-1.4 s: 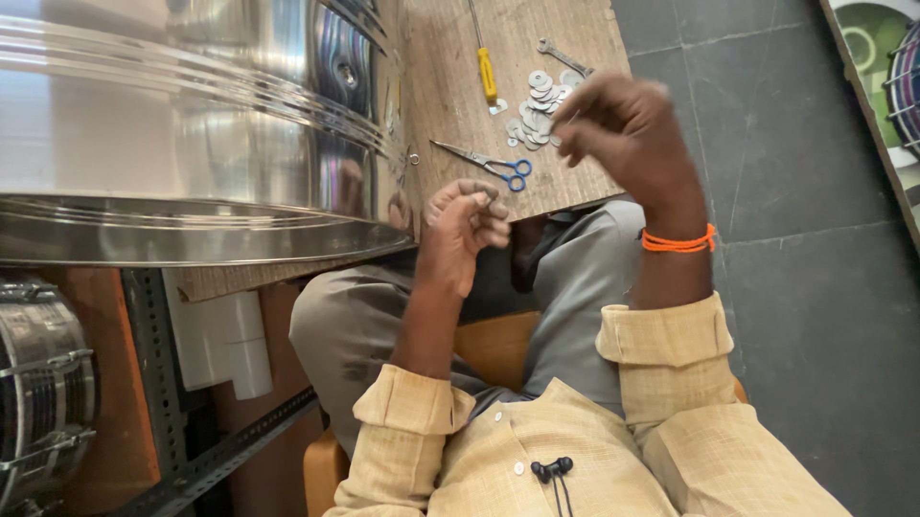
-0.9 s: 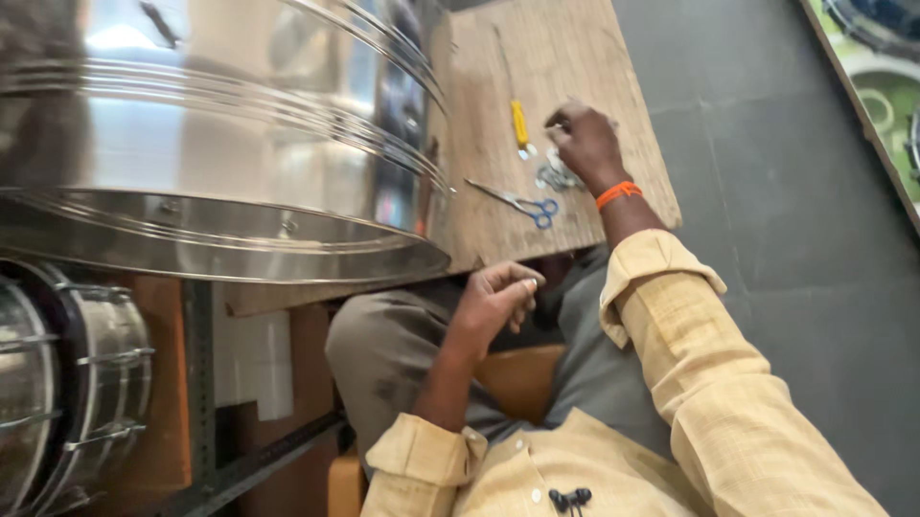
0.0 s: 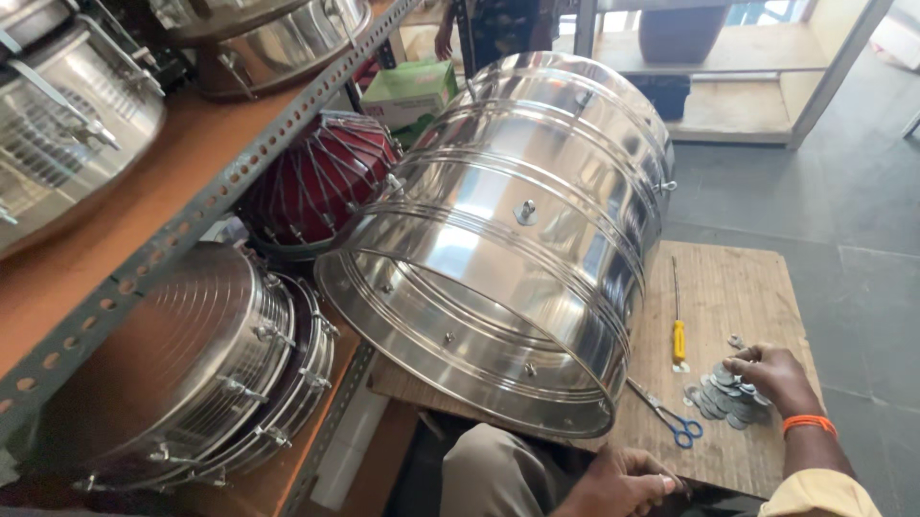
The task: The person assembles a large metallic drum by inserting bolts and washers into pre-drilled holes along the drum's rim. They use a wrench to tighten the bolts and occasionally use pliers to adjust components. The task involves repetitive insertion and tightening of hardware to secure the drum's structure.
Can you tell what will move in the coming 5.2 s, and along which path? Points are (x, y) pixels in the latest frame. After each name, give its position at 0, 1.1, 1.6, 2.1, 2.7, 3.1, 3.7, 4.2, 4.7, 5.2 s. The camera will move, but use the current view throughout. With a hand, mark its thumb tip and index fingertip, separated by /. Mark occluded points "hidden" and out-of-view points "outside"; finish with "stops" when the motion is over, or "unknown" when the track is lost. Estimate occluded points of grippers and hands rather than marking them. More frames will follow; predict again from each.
silver bolt: hidden (667, 418) (693, 408) (697, 460) (687, 468) (665, 307) (635, 304) (636, 304) (656, 366) (660, 367)
round metal washer: (667, 484) hidden hidden (675, 453) (691, 471) (673, 313) (646, 306) (642, 305) (648, 345) (651, 371)
left hand: (671, 485)/(669, 487) (653, 453)/(654, 456) (658, 451)/(661, 455) (663, 449)/(669, 457) (678, 464)/(668, 474) (575, 473)/(580, 442) (523, 409)/(541, 411) (535, 363)/(545, 381) (519, 363)/(536, 367) (541, 358)/(538, 371)
right hand: (722, 361)/(734, 362) (664, 443)/(665, 435) (704, 405)/(690, 393) (716, 462)/(705, 450) (706, 470)/(700, 460) (685, 319)/(681, 313) (652, 309)/(652, 297) (658, 309)/(659, 298) (668, 368)/(668, 362) (669, 406)/(673, 399)

